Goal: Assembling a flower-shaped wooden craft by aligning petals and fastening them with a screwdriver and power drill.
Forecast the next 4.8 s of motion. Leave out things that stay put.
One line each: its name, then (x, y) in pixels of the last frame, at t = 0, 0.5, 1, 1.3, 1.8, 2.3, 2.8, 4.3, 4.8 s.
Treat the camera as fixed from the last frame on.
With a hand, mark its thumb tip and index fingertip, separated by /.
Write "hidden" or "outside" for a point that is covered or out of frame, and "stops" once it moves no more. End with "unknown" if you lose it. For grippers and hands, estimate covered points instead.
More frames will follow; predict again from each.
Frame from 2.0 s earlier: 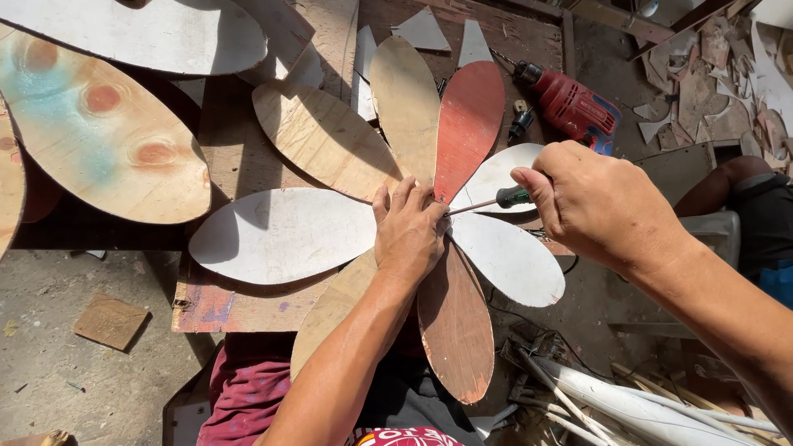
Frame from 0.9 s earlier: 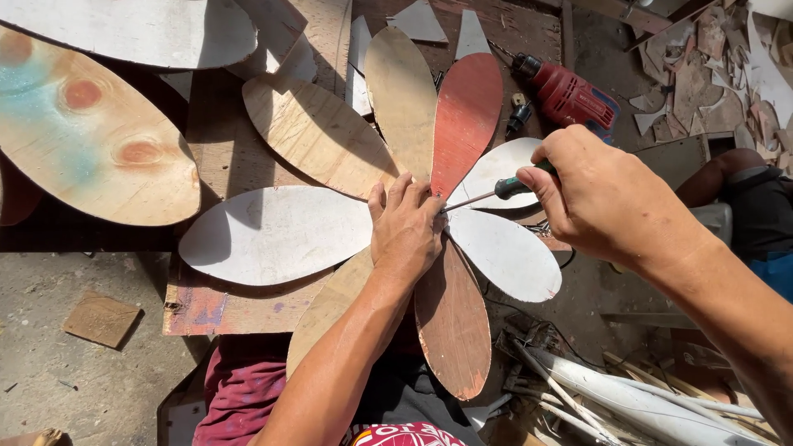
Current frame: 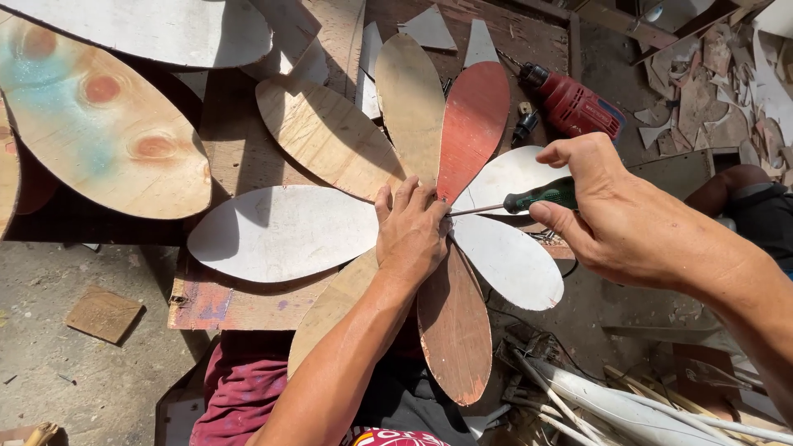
green-handled screwdriver: (513, 203) (501, 196) (517, 203) (515, 205) (508, 201) (511, 191) (510, 191) (526, 191) (532, 196)
left hand: (441, 226)/(442, 214) (440, 222)/(443, 215) (446, 223)/(444, 213) (446, 227)/(443, 204) (440, 226)/(439, 214) (432, 225)/(440, 224) (434, 236)/(444, 216) (457, 239)/(453, 213) (458, 237)/(452, 213)
right hand: (540, 212)/(548, 161) (533, 202)/(531, 169) (540, 171)/(572, 195) (547, 216)/(550, 190) (530, 200)/(540, 185) (543, 194)/(539, 166) (528, 191)/(533, 167) (557, 197)/(549, 169) (563, 203)/(563, 179)

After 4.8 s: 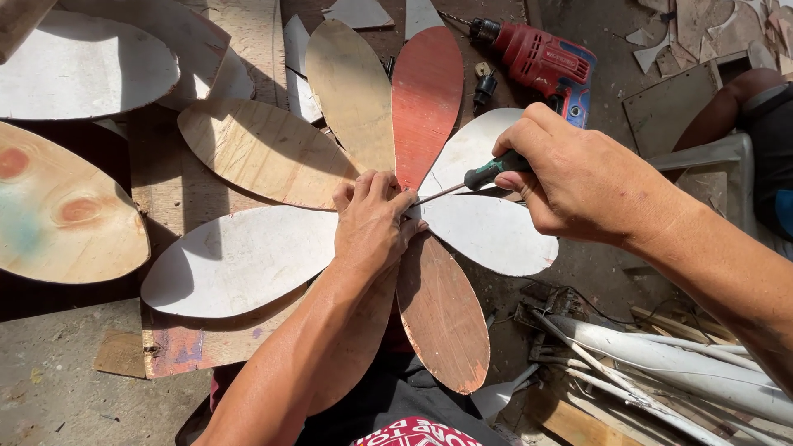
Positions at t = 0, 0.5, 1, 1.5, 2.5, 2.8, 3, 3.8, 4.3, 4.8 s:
green-handled screwdriver: (475, 178) (455, 193) (461, 181) (463, 189) (460, 194) (458, 195) (459, 184) (450, 177) (467, 197) (454, 184)
right hand: (509, 179)/(504, 153) (468, 177)/(498, 170) (480, 178)/(493, 139) (496, 199)/(488, 171) (468, 175)/(497, 179) (481, 200)/(479, 167) (477, 130)/(497, 160) (476, 187)/(483, 159) (495, 213)/(493, 163) (470, 196)/(486, 136)

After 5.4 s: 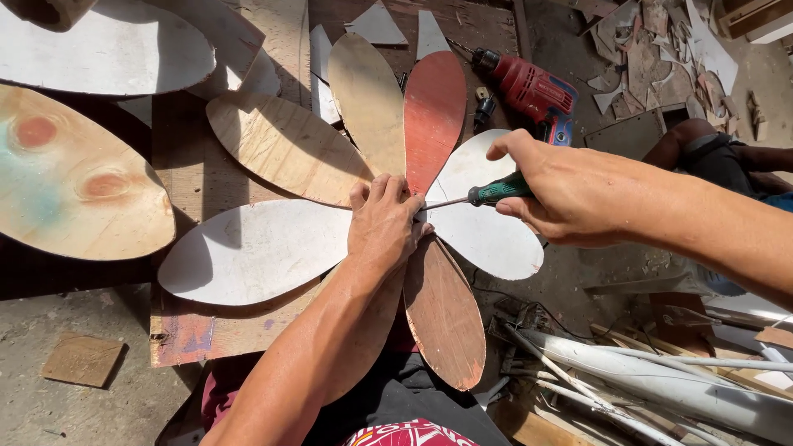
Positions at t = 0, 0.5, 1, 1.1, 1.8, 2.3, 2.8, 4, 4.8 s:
green-handled screwdriver: (478, 196) (480, 182) (478, 183) (488, 190) (491, 191) (485, 179) (476, 192) (477, 189) (476, 201)
right hand: (504, 211)/(497, 158) (494, 173)/(511, 143) (508, 186)/(521, 155) (518, 151)/(564, 193) (516, 153)/(567, 192) (504, 130)/(542, 173) (505, 206)/(509, 175) (514, 200)/(513, 172) (492, 191)/(512, 180)

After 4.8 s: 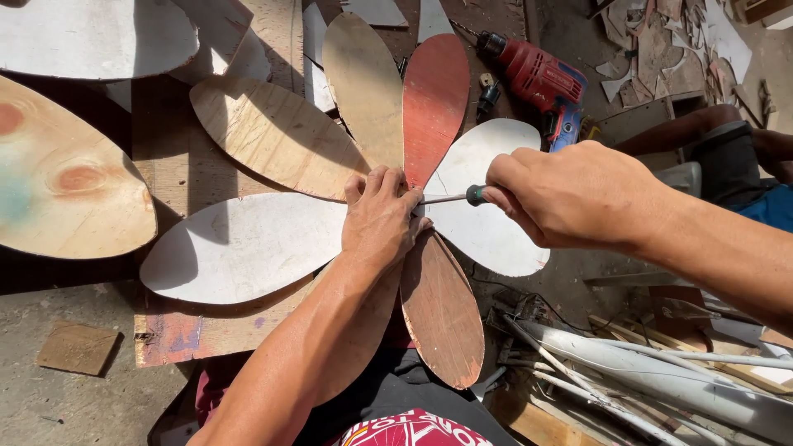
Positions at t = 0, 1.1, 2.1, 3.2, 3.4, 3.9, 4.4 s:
green-handled screwdriver: (476, 196) (476, 173) (472, 177) (476, 178) (485, 162) (472, 192) (481, 181)
right hand: (494, 185)/(516, 174) (485, 125)/(516, 175) (508, 190)/(521, 168) (499, 180)/(534, 171) (505, 115)/(545, 160) (502, 209)/(513, 184) (491, 166)/(527, 156)

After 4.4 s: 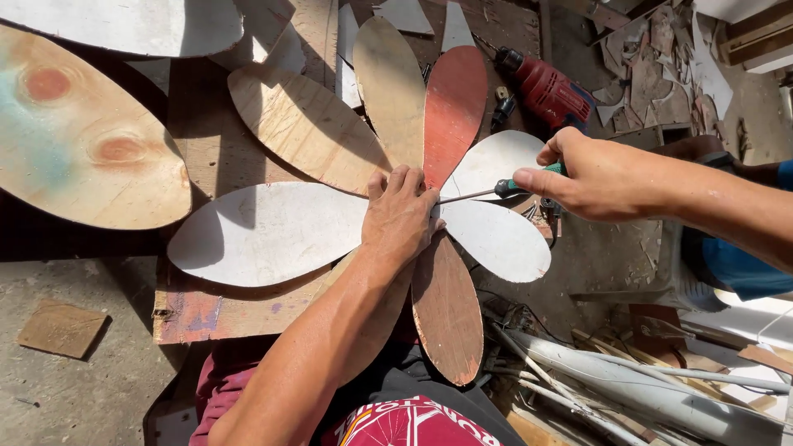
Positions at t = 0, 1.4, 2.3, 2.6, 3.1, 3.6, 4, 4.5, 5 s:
green-handled screwdriver: (503, 188) (510, 184) (510, 176) (507, 194) (504, 180) (509, 192) (505, 196) (493, 182) (602, 141)
left hand: (439, 224)/(427, 203) (438, 225)/(425, 203) (441, 222)/(430, 200) (438, 225)/(427, 204) (440, 226)/(434, 198) (435, 229)/(429, 191) (434, 213)/(430, 201) (437, 217)/(433, 202) (411, 208)/(404, 190)
right hand: (517, 175)/(547, 169) (529, 155)/(570, 185) (524, 127)/(552, 170) (529, 209)/(545, 187) (532, 146)/(538, 181) (528, 190)/(535, 179) (528, 212)/(523, 192) (494, 171)/(527, 184) (666, 173)/(630, 168)

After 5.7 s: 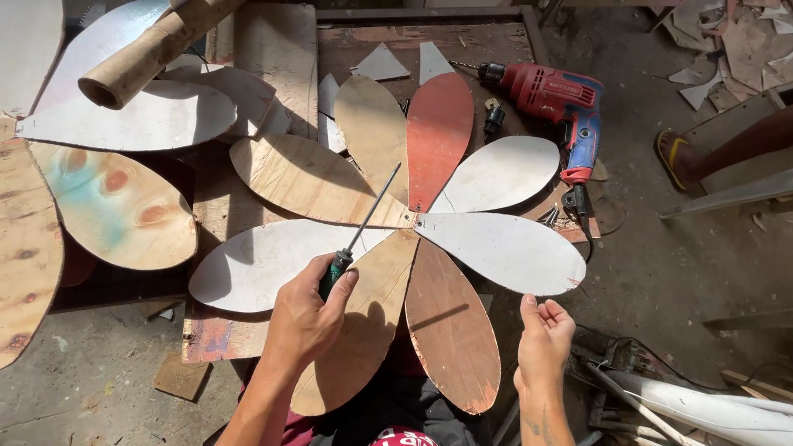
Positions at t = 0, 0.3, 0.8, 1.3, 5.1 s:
green-handled screwdriver: (351, 245) (391, 274) (380, 289) (331, 281) hidden
plywood flower with red, white and brown petals: (409, 223) (413, 225) (413, 227) (408, 226) (440, 27)
left hand: (354, 278)/(350, 271) (385, 304)/(389, 264) (379, 315)/(376, 277) (332, 321)/(322, 328) unknown
right hand: (529, 299)/(545, 305) (504, 285)/(486, 283) (504, 285)/(496, 294) (477, 299)/(455, 291) (488, 131)/(482, 138)

